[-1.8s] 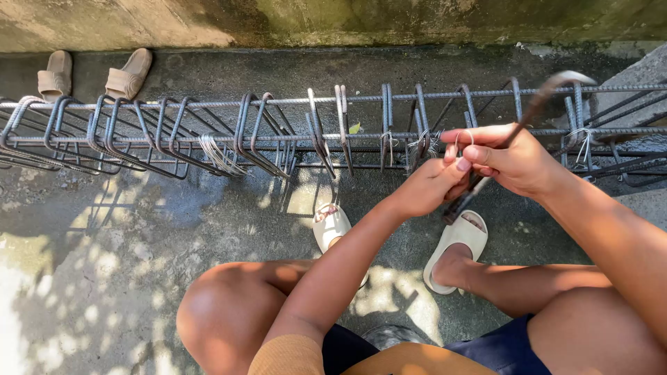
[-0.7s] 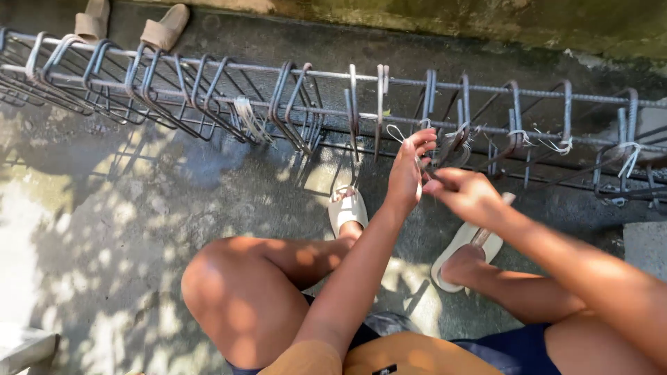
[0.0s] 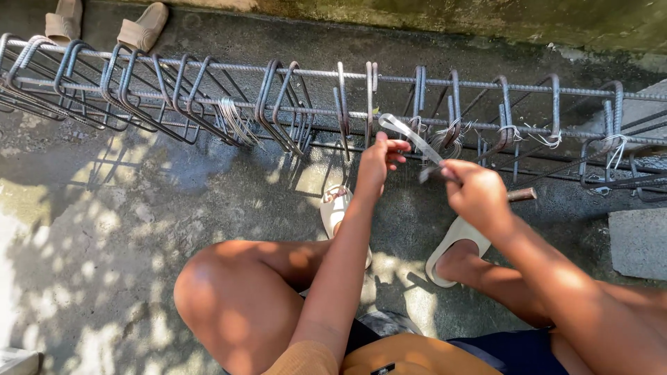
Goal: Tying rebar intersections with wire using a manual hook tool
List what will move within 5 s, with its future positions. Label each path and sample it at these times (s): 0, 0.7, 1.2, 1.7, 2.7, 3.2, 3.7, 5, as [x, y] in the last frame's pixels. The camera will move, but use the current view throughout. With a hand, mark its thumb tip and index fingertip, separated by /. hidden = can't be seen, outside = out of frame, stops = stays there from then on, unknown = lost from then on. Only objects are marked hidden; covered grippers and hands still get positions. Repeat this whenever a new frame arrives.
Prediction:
T-handled metal hook tool: [443, 166] [452, 101] [434, 95] [429, 95] [425, 101] [405, 109] [414, 110] [369, 141]
folded piece of tie wire: [409, 133] [411, 105] [406, 111] [402, 107] [398, 109] [380, 114] [380, 114] [378, 107]
rectangular steel stirrup: [371, 104] [382, 98] [381, 102] [383, 88] stops
left hand: [380, 134]/[406, 144] [394, 129]/[393, 132] [369, 123]/[369, 128] [363, 124]/[361, 132] [362, 128]/[361, 129] [376, 112]/[373, 113] [374, 111]/[371, 112] [363, 107]/[382, 105]
right hand: [445, 179]/[443, 169] [433, 109]/[431, 112] [428, 107]/[425, 115] [418, 101]/[422, 109] [412, 105]/[421, 115] [398, 114]/[389, 102] [399, 107]/[401, 95] [374, 141]/[375, 106]

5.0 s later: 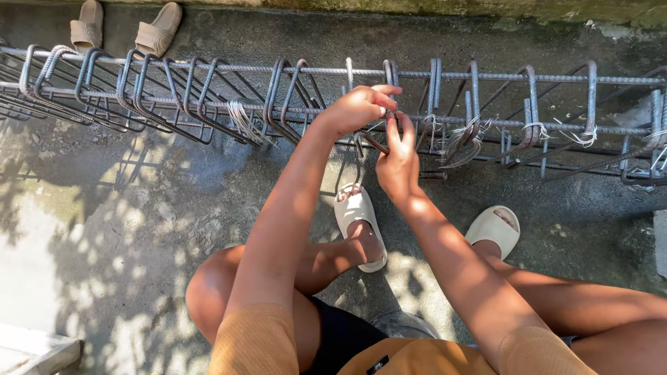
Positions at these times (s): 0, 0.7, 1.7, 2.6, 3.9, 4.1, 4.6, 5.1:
T-handled metal hook tool: [384, 150] [403, 174] [471, 180] [437, 190] [490, 180] [493, 158] [464, 166] [510, 105]
left hand: [376, 114]/[396, 111] [405, 111]/[399, 123] [411, 146]/[417, 139] [429, 151]/[430, 163] [383, 122]/[390, 118] [385, 118]/[393, 118] stops
right hand: [389, 148]/[389, 113] [377, 146]/[385, 119] [454, 178]/[436, 158] [479, 217]/[476, 191] [541, 212]/[529, 186] [552, 185]/[536, 166] [497, 215]/[494, 187] [578, 93]/[567, 98]

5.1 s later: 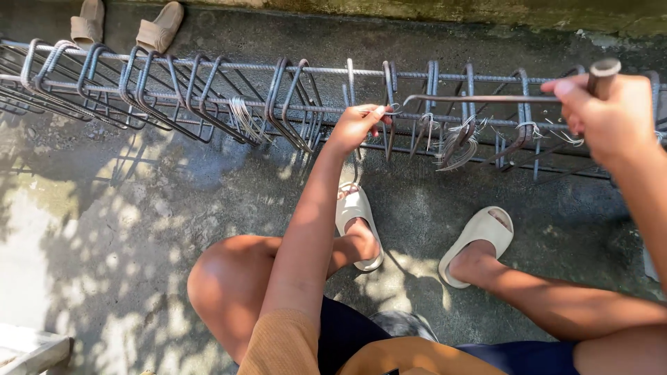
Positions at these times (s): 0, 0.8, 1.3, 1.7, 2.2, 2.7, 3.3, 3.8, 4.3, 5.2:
T-handled metal hook tool: [500, 99] [478, 90] [456, 97] [422, 70] [380, 93] [385, 86] [424, 82] [480, 105] [476, 148] [393, 180]
folded piece of tie wire: [391, 109] [395, 115] [400, 122] [395, 123] [390, 125] [390, 125] [393, 134] stops
left hand: [383, 109]/[391, 111] [397, 119]/[386, 138] [392, 124]/[390, 137] [390, 124]/[393, 134] [393, 120]/[389, 134] [387, 117]/[393, 134] [381, 122]/[424, 110] [428, 99]/[461, 90] [453, 130]/[468, 141] [401, 173]/[406, 175]
right hand: [564, 87]/[554, 92] [526, 85]/[531, 76] [497, 87]/[498, 81] [425, 23]/[439, 25] [358, 39]/[346, 36] [374, 39]/[381, 26] [479, 2]/[468, 29] [574, 74]/[581, 60] [545, 182]/[551, 159] [396, 219]/[384, 212]

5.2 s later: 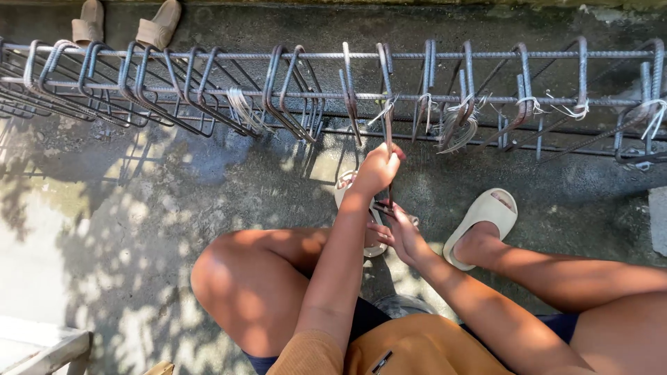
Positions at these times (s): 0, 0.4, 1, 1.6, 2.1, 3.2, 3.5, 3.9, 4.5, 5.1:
T-handled metal hook tool: [389, 167] [387, 172] [360, 173] [330, 158] [351, 153] [338, 148] [347, 148] [360, 158] [357, 157] [337, 150]
folded piece of tie wire: [384, 111] [384, 111] [384, 111] [384, 111] [383, 123] [383, 99] [385, 98] [384, 103] [391, 116] [392, 119]
left hand: [396, 158]/[402, 161] [389, 139]/[392, 132] [378, 136]/[375, 142] [356, 143]/[358, 140] [342, 157]/[338, 165] [297, 159]/[302, 170] [317, 162]/[319, 173] [342, 170]/[353, 188] [328, 164]/[331, 180] [295, 154]/[301, 168]
right hand: [394, 205]/[382, 199] [388, 201]/[381, 202] [357, 219]/[352, 206] [379, 114]/[373, 131] [378, 124]/[373, 128] [376, 112]/[370, 117] [375, 110]/[367, 112] [373, 128]/[369, 113] [377, 133]/[375, 131] [396, 122]/[388, 125]

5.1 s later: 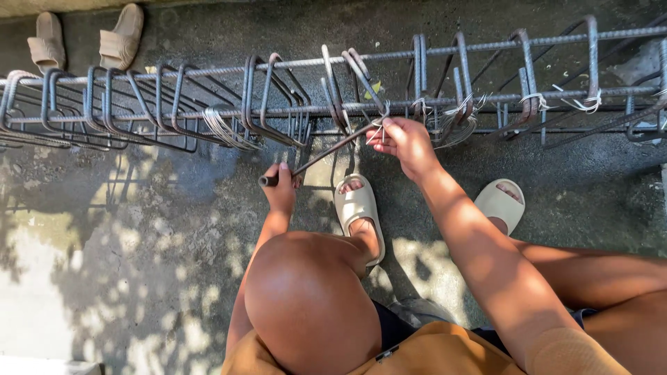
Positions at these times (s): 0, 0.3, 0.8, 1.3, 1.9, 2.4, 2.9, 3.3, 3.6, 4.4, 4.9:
T-handled metal hook tool: [326, 153] [330, 152] [344, 177] [406, 161] [411, 164] [423, 161] stops
folded piece of tie wire: [381, 124] [381, 122] [370, 89] [370, 89] [368, 106] [369, 115] stops
left hand: [281, 163]/[290, 178] [285, 162]/[288, 176] [317, 183]/[331, 198] [333, 107]/[330, 103] [368, 125]/[357, 132] [362, 113]/[379, 122] [385, 127]/[383, 125] [379, 130]/[384, 133] [379, 132]/[376, 138] [358, 114]/[358, 109] [373, 83]/[360, 83]
right hand: [387, 120]/[378, 123] [396, 117]/[381, 126] [352, 169]/[328, 172] [403, 159]/[398, 164] [411, 164]/[400, 168] [422, 159]/[414, 151] [427, 162]/[416, 159] [419, 165]/[413, 161] [419, 165]/[412, 170] [418, 162]/[410, 158] [422, 162]/[413, 157]

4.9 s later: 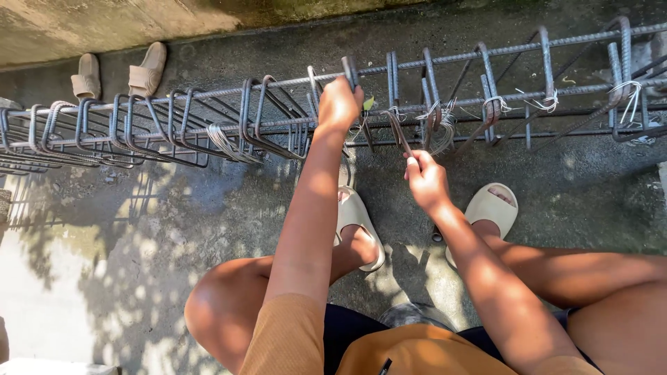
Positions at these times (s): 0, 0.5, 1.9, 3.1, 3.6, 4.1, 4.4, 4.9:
T-handled metal hook tool: [413, 162] [413, 163] [401, 143] [408, 151] [408, 177] [413, 162] [396, 168] [391, 164]
folded piece of tie wire: [361, 125] [361, 125] [366, 127] [367, 124] [363, 125] [365, 121] [370, 116] [374, 121]
rectangular steel stirrup: [357, 99] [365, 97] [370, 95] stops
left hand: [362, 91]/[352, 92] [361, 83]/[351, 77] [361, 132]/[372, 139] [367, 128]/[377, 134] [365, 128]/[369, 131] [369, 126]/[370, 127] [371, 124]/[370, 125] [376, 133]/[372, 126]
right hand: [411, 161]/[404, 157] [409, 163]/[403, 159] [440, 158]/[442, 156] [461, 147]/[449, 154] [438, 211]/[439, 200] [425, 191]/[443, 178] [396, 186]/[404, 193] [394, 176]/[407, 170]

